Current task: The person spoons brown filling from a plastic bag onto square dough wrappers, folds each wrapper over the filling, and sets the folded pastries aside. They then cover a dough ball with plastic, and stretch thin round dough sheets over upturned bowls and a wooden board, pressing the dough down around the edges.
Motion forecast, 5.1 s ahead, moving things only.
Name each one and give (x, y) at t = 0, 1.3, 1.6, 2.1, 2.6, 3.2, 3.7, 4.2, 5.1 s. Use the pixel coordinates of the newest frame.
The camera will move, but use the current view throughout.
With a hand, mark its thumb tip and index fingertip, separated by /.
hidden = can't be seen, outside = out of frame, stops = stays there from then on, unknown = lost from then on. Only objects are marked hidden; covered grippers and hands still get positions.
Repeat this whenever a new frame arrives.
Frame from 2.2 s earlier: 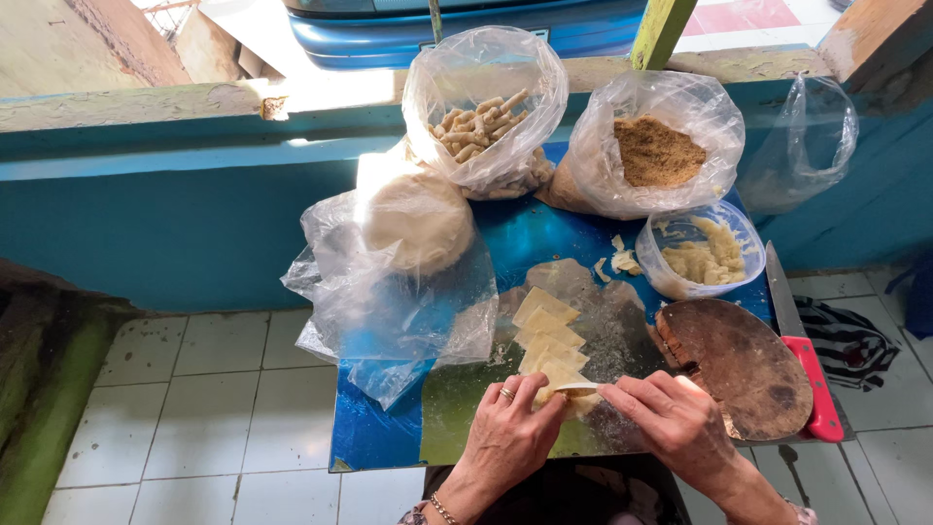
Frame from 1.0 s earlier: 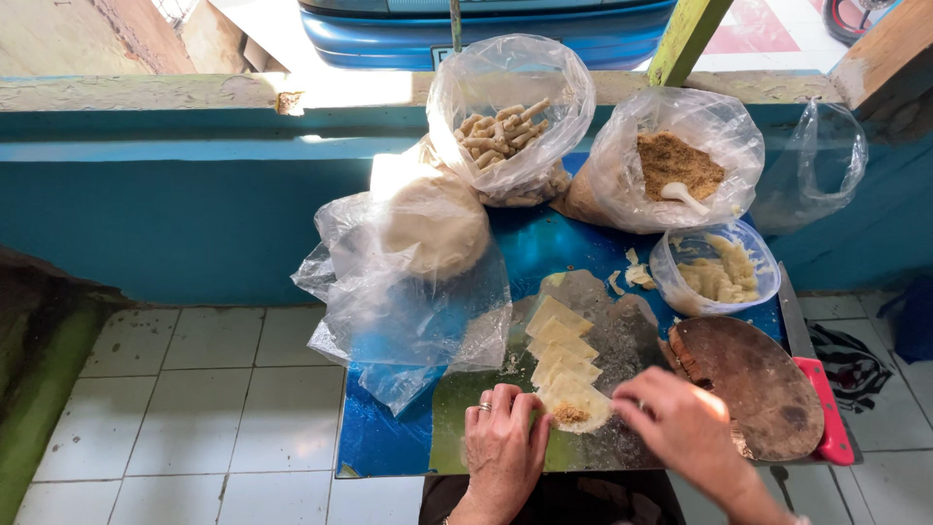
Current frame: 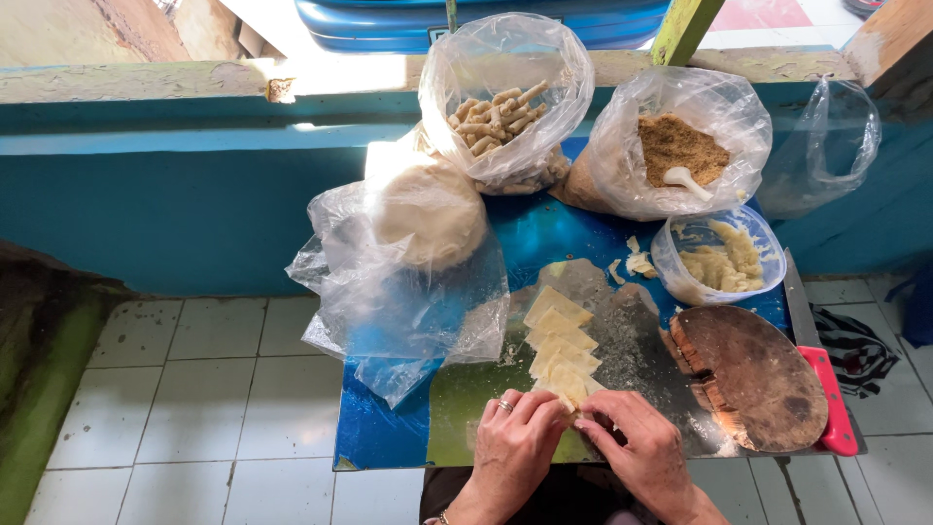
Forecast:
square dough wrapper: (571, 401) (563, 385) (566, 383) (564, 381) (564, 374) (562, 376) (574, 387) hidden hidden
left hand: (559, 424)/(559, 413) (558, 398)/(554, 397) (553, 386)/(551, 388) (554, 387)/(552, 384) (551, 378)/(553, 373) (552, 363)/(547, 361) (572, 383)/(569, 377) (474, 83)/(468, 34) (533, 408)/(535, 390)
right hand: (583, 423)/(590, 404) (570, 394)/(572, 385) (576, 386)/(576, 376) (573, 384)/(571, 371) (579, 379)/(570, 360) (574, 373)/(571, 349) (574, 382)/(571, 360) (674, 186)/(689, 178) (667, 186)/(685, 180)

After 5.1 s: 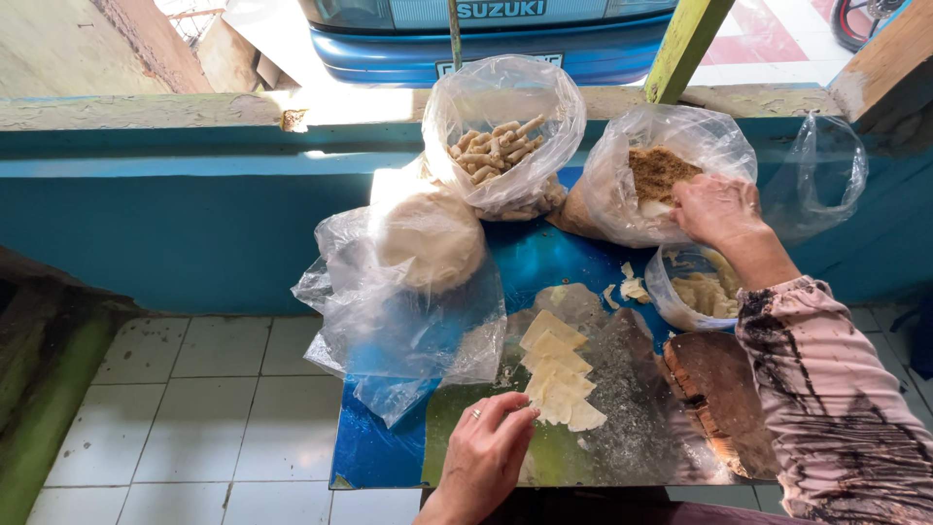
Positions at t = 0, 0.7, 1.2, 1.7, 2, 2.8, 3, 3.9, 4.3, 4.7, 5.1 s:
small white plastic spoon: (662, 210) (657, 203) (665, 272) (575, 395) (581, 397) (683, 186) (670, 205) stops
left hand: (530, 430)/(532, 412) (527, 434)/(528, 419) (536, 425)/(538, 410) (549, 426)/(558, 400) (546, 429)/(558, 403) (538, 409)/(528, 407) (539, 412)/(533, 410) (552, 429)/(553, 414) (539, 410)/(545, 406) (546, 404)/(546, 401) (545, 396)/(546, 394)
right hand: (663, 214)/(680, 208) (664, 182)/(670, 198) (693, 274)/(685, 273) (600, 405)/(598, 388) (612, 416)/(603, 390) (708, 173)/(718, 165) (613, 373)/(618, 363) (578, 409)/(581, 390) (570, 429)/(563, 401) (564, 403)/(563, 393) (565, 406)/(563, 391)

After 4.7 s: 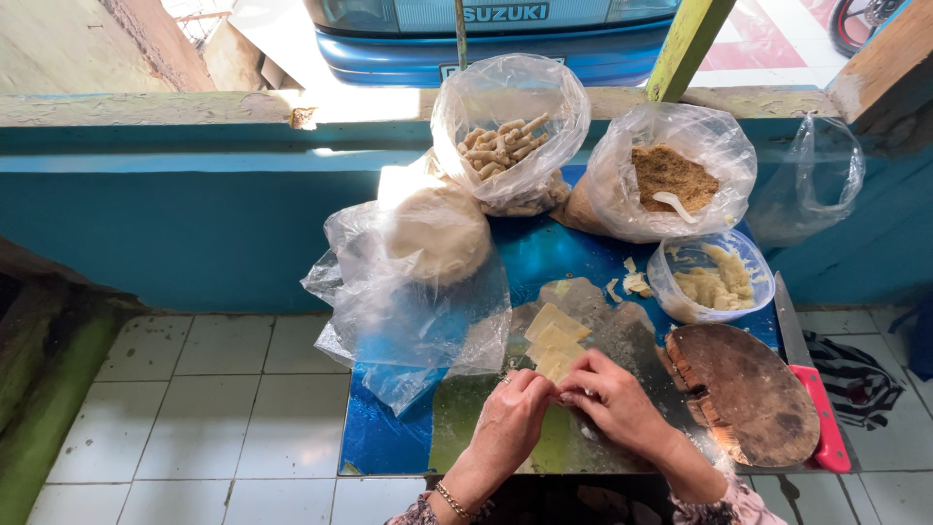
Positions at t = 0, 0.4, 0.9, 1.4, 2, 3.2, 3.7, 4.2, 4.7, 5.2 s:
square dough wrapper: (558, 391) (559, 392) (555, 412) (558, 412) (557, 409) hidden (555, 417) (578, 324) (536, 124) hidden
left hand: (549, 397)/(549, 395) (548, 390)/(550, 388) (547, 410)/(546, 410) (559, 441)/(555, 430) (553, 424)/(552, 419) (551, 427)/(548, 422) (545, 422)/(543, 418) (538, 392)/(532, 395) (534, 389)/(527, 393) (533, 388)/(528, 376)
right hand: (567, 397)/(566, 388) (568, 400)/(566, 385) (565, 420)/(567, 413) (570, 419)/(569, 410) (567, 416)/(568, 407) (564, 455)/(557, 418) (571, 429)/(563, 413) (592, 336)/(584, 322) (549, 120)/(542, 109) (678, 209)/(694, 209)

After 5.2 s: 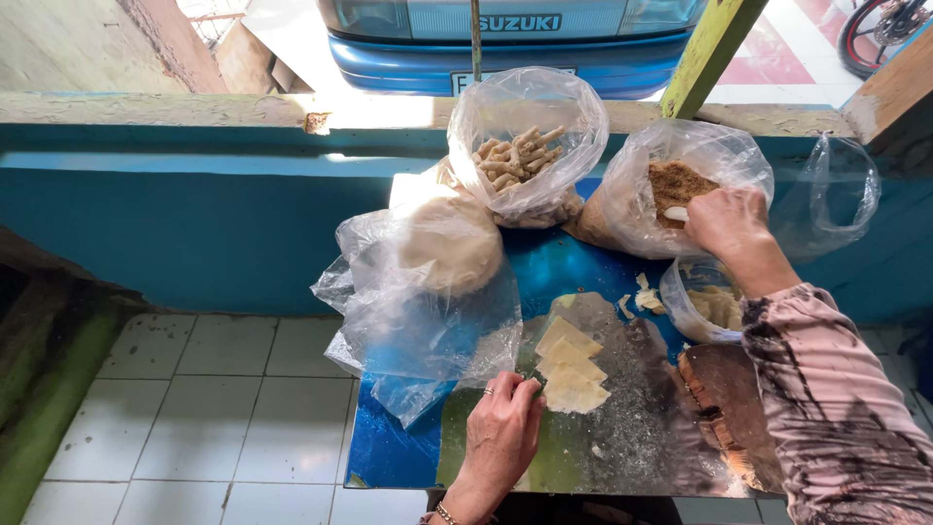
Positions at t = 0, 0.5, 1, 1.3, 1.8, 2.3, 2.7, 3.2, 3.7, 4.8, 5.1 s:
small white plastic spoon: (681, 214) (695, 202) (611, 358) (587, 377) (587, 378) (670, 264) hidden hidden hidden hidden hidden
left hand: (540, 402)/(535, 389) (541, 401)/(535, 390) (543, 393)/(542, 379) (556, 402)/(567, 379) (554, 405)/(558, 391) (550, 401)/(553, 389) (541, 399)/(530, 382) (549, 391)/(543, 390) (556, 403)/(558, 400) (555, 384)/(556, 379) (552, 404)/(556, 402)
right hand: (689, 224)/(706, 225) (704, 190)/(706, 196) (646, 356)/(643, 351) (608, 378)/(605, 370) (611, 379)/(608, 368) (702, 276)/(692, 275) (664, 264)/(668, 247) (592, 393)/(599, 383) (582, 413)/(579, 380) (575, 382)/(567, 370) (575, 406)/(570, 397)

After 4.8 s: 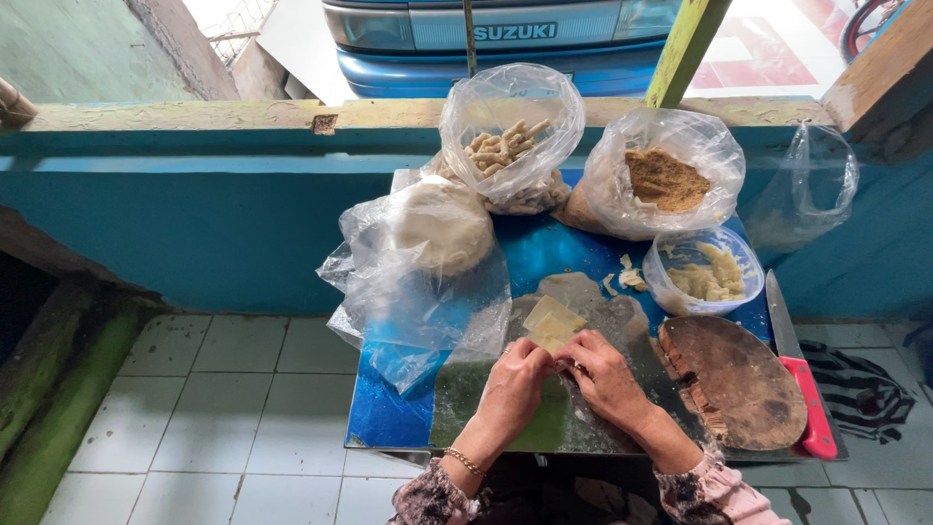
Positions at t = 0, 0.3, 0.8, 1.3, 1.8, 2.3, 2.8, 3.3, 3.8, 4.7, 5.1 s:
square dough wrapper: (558, 357) (554, 369) (555, 372) (570, 376) (569, 375) (565, 379) (562, 377) (560, 379) (558, 386) (565, 394) (561, 395)
left hand: (549, 367)/(549, 361) (545, 384)/(549, 383) (543, 369)/(545, 369) (545, 382)/(543, 380) (550, 387)/(547, 385) (550, 389)/(548, 386) (548, 389)/(545, 387) (544, 382)/(545, 378) (542, 399)/(542, 402) (553, 406)/(550, 394) (552, 411)/(552, 410)
right hand: (568, 365)/(561, 353) (568, 387)/(563, 379) (566, 371)/(563, 361) (583, 418)/(576, 392) (578, 422)/(564, 403) (579, 384)/(564, 370) (590, 388)/(593, 378) (566, 399)/(564, 366) (563, 406)/(561, 401) (568, 426)/(567, 409) (570, 412)/(571, 402)

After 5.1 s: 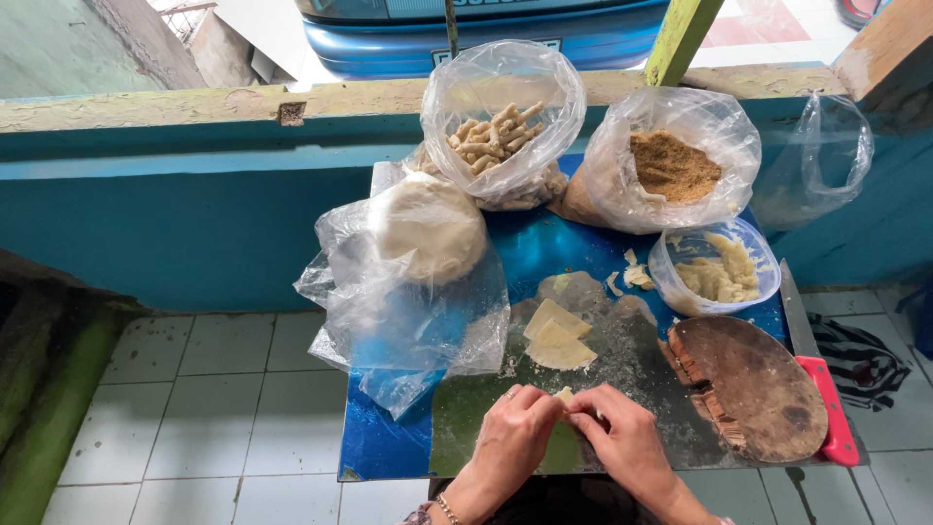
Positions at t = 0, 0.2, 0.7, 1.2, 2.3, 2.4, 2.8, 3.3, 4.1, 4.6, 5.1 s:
left hand: (555, 415)/(555, 415) (550, 422)/(556, 417) (557, 417)/(561, 410) (565, 419)/(561, 416) (552, 430)/(562, 418) (551, 431)/(560, 415) (554, 424)/(560, 419) (558, 421)/(560, 415) (551, 410)/(553, 388) (561, 386)/(552, 388) (533, 351)/(526, 350)
right hand: (573, 414)/(574, 403) (576, 429)/(574, 411) (572, 414)/(575, 407) (701, 304)/(706, 294) (594, 408)/(572, 388) (591, 413)/(562, 396) (597, 403)/(572, 381) (583, 413)/(567, 395) (579, 420)/(574, 397) (580, 388)/(572, 368) (557, 241)/(567, 236)

